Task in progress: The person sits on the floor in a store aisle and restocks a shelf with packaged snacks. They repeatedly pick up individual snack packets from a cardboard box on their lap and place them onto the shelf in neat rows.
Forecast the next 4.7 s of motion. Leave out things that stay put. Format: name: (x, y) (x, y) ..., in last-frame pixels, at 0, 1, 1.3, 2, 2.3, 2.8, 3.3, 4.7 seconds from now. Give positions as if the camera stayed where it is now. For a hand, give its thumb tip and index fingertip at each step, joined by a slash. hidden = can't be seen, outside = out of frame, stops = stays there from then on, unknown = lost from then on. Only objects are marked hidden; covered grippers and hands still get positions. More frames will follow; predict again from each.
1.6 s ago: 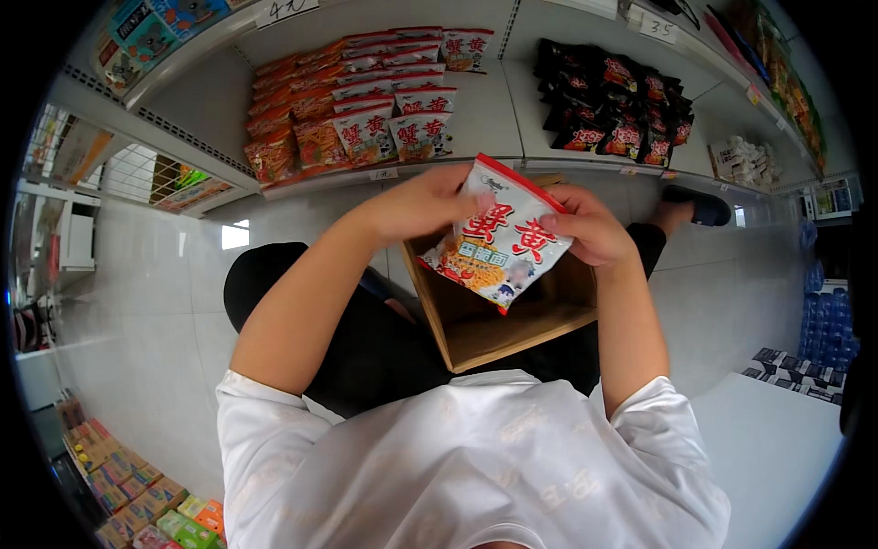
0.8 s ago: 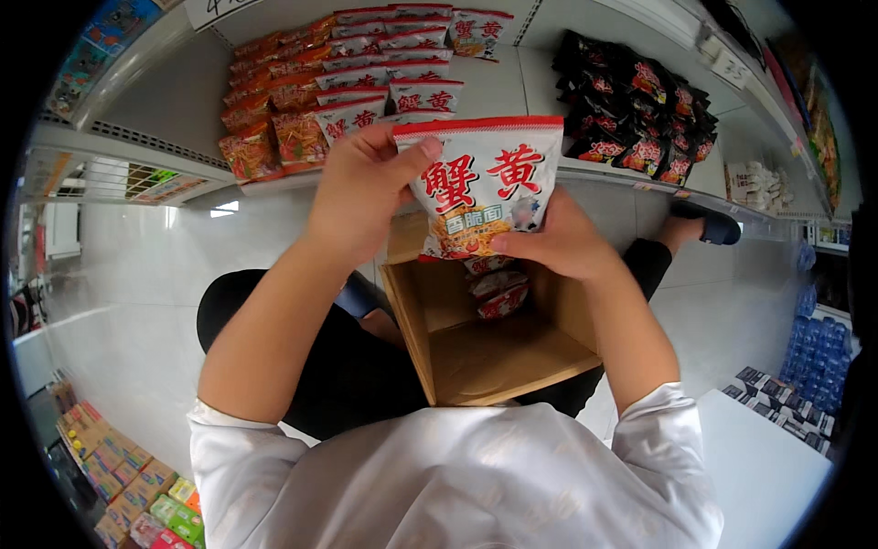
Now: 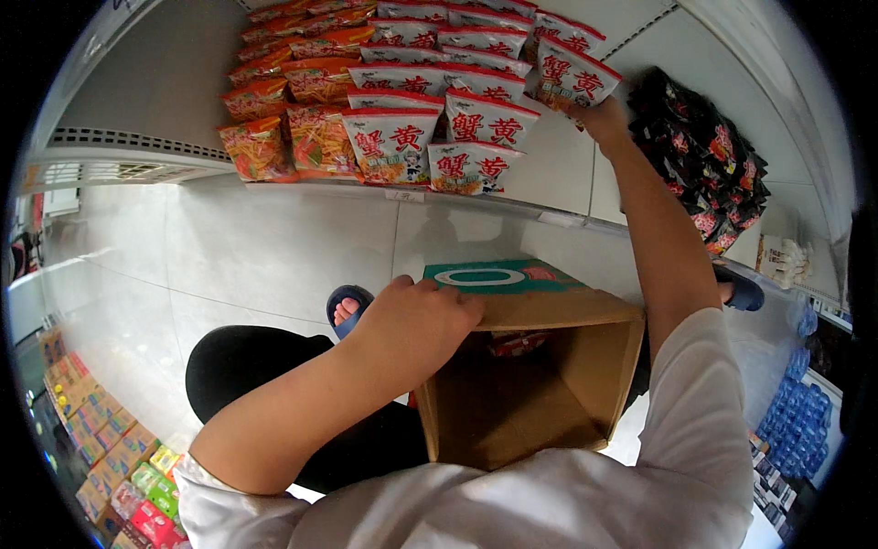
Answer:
open brown cardboard box: (528, 368) (521, 370) (526, 372) (519, 364) (524, 403) (524, 403) (532, 386) (525, 379)
white and red snack packet: (516, 326) (516, 326) (503, 320) (495, 347) (583, 421) (590, 326) (613, 143) (564, 86)
left hand: (444, 329)/(457, 311) (449, 309)/(465, 294) (459, 335)/(470, 318) (482, 341)/(500, 309) (536, 438)/(559, 382) (558, 373)/(563, 327) (472, 353)/(479, 309) (444, 314)/(465, 296)
right hand: (564, 109)/(574, 95) (557, 381)/(539, 371) (509, 322)/(516, 306) (531, 345)/(527, 339) (614, 390)/(598, 376) (654, 370)/(639, 280) (630, 164)/(635, 149) (651, 153)/(640, 146)

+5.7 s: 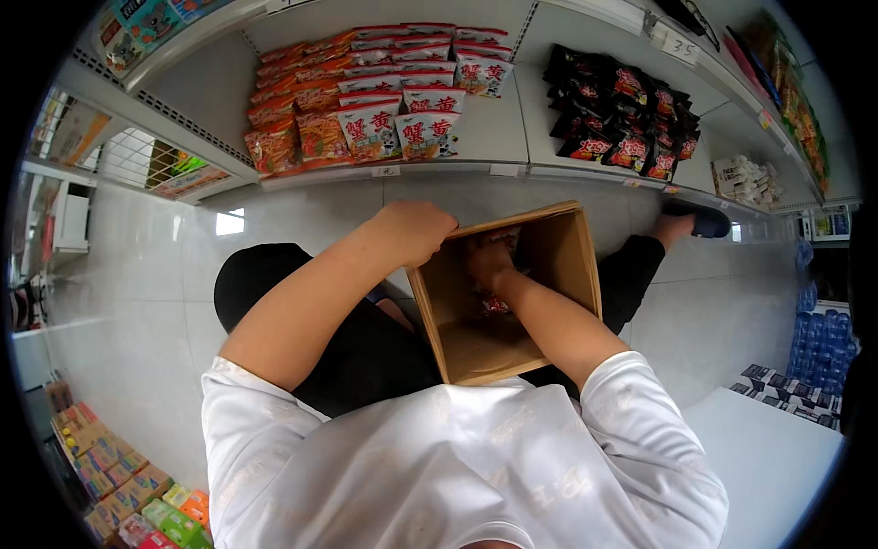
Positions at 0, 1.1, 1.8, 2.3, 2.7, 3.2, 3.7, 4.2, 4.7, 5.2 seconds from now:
open brown cardboard box: (508, 294) (502, 286) (494, 278) (503, 257) (504, 268) (502, 267) (506, 287) (505, 297) (500, 282) (499, 294)
white and red snack packet: (494, 255) (510, 253) (476, 185) (533, 81) (493, 93) (480, 80) stops
white and red snack packet: (499, 272) (499, 272) (499, 272) (499, 272) (499, 272) (499, 272) (485, 290) (489, 288) (486, 300) (524, 258)
left hand: (431, 249)/(436, 237) (462, 227)/(468, 204) (467, 175)/(469, 174) (456, 210)/(453, 185) (425, 228)/(436, 219) (424, 221)/(436, 214) (438, 232)/(441, 223) (448, 244)/(443, 234) (446, 236)/(442, 219) (525, 280)/(521, 247)
right hand: (479, 276)/(475, 252) (525, 215)/(526, 219) (535, 182)/(519, 169) (546, 112)/(552, 101) (500, 114)/(506, 104) (515, 96)/(521, 88) (485, 295)/(485, 286) (487, 285)/(488, 283) (504, 294)/(512, 287) (542, 218)/(554, 219)

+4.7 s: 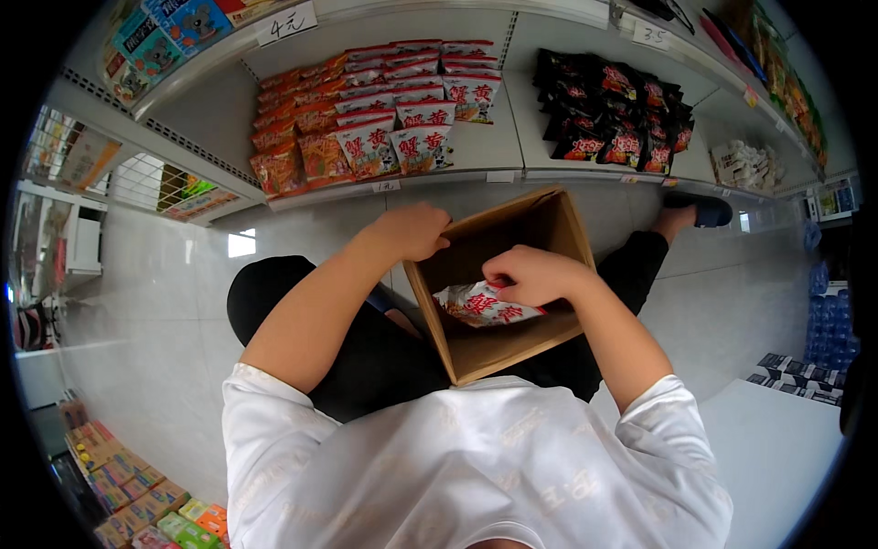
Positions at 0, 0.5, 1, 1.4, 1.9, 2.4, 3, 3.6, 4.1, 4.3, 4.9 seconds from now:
open brown cardboard box: (502, 285) (497, 296) (497, 296) (503, 280) (489, 266) (493, 272) (504, 304) (510, 299) (510, 292) stops
white and red snack packet: (487, 303) (516, 256) (471, 170) (522, 99) (479, 117) (475, 111) stops
white and red snack packet: (504, 294) (504, 294) (504, 294) (504, 294) (504, 294) (504, 294) (490, 276) (492, 273) (488, 283) (481, 289) (498, 228)
left hand: (444, 243)/(440, 227) (515, 278)/(512, 248) (469, 177)/(461, 159) (416, 253)/(428, 232) (401, 237)/(416, 225) (404, 236)/(424, 221) (416, 260)/(441, 247) (430, 256)/(449, 244) (433, 239)/(454, 228) (438, 230)/(453, 216) (435, 227)/(444, 212)
right hand: (503, 296)/(510, 288) (529, 217)/(541, 218) (478, 207)/(483, 173) (524, 117)/(534, 106) (485, 135)/(492, 123) (557, 80)/(554, 79) (487, 299)/(487, 272) (480, 280)/(484, 247) (490, 291)/(494, 272) (490, 288)/(489, 279) (538, 196)/(529, 204)

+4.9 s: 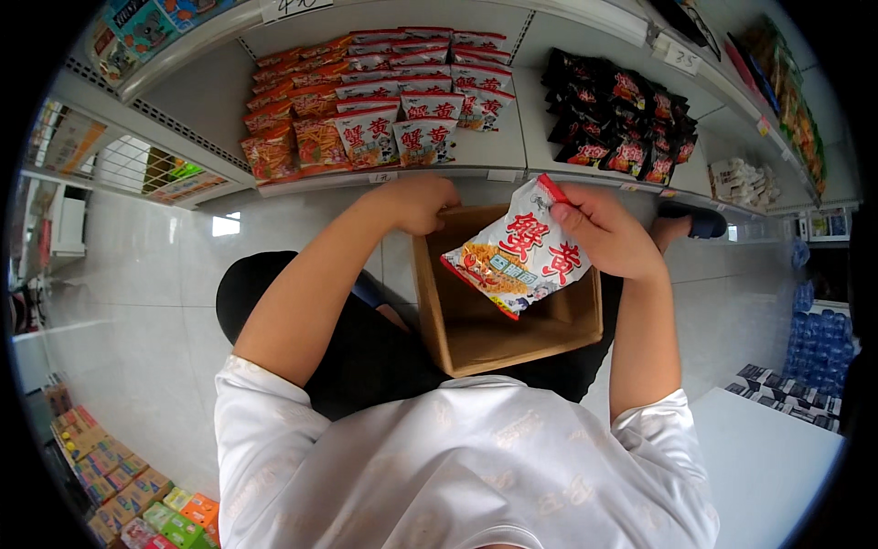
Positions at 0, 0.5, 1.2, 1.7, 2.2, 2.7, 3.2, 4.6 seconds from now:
open brown cardboard box: (510, 291) (504, 284) (504, 284) (499, 292) (492, 283) (499, 289) (492, 255) (466, 281)
white and red snack packet: (519, 248) (511, 240) (497, 177) (522, 127) (487, 123) stops
left hand: (437, 228)/(446, 212) (468, 234)/(488, 186) (491, 219)/(485, 191) (406, 239)/(423, 225) (395, 242)/(413, 228) (405, 234)/(423, 221) (408, 196)/(414, 189) (378, 213)/(382, 200)
right hand: (554, 211)/(542, 217) (535, 210)/(536, 213) (504, 229)/(505, 179) (526, 148)/(530, 138) (487, 143)/(502, 129) (559, 157)/(550, 159) (565, 288)/(577, 265) (668, 21)/(676, 21)

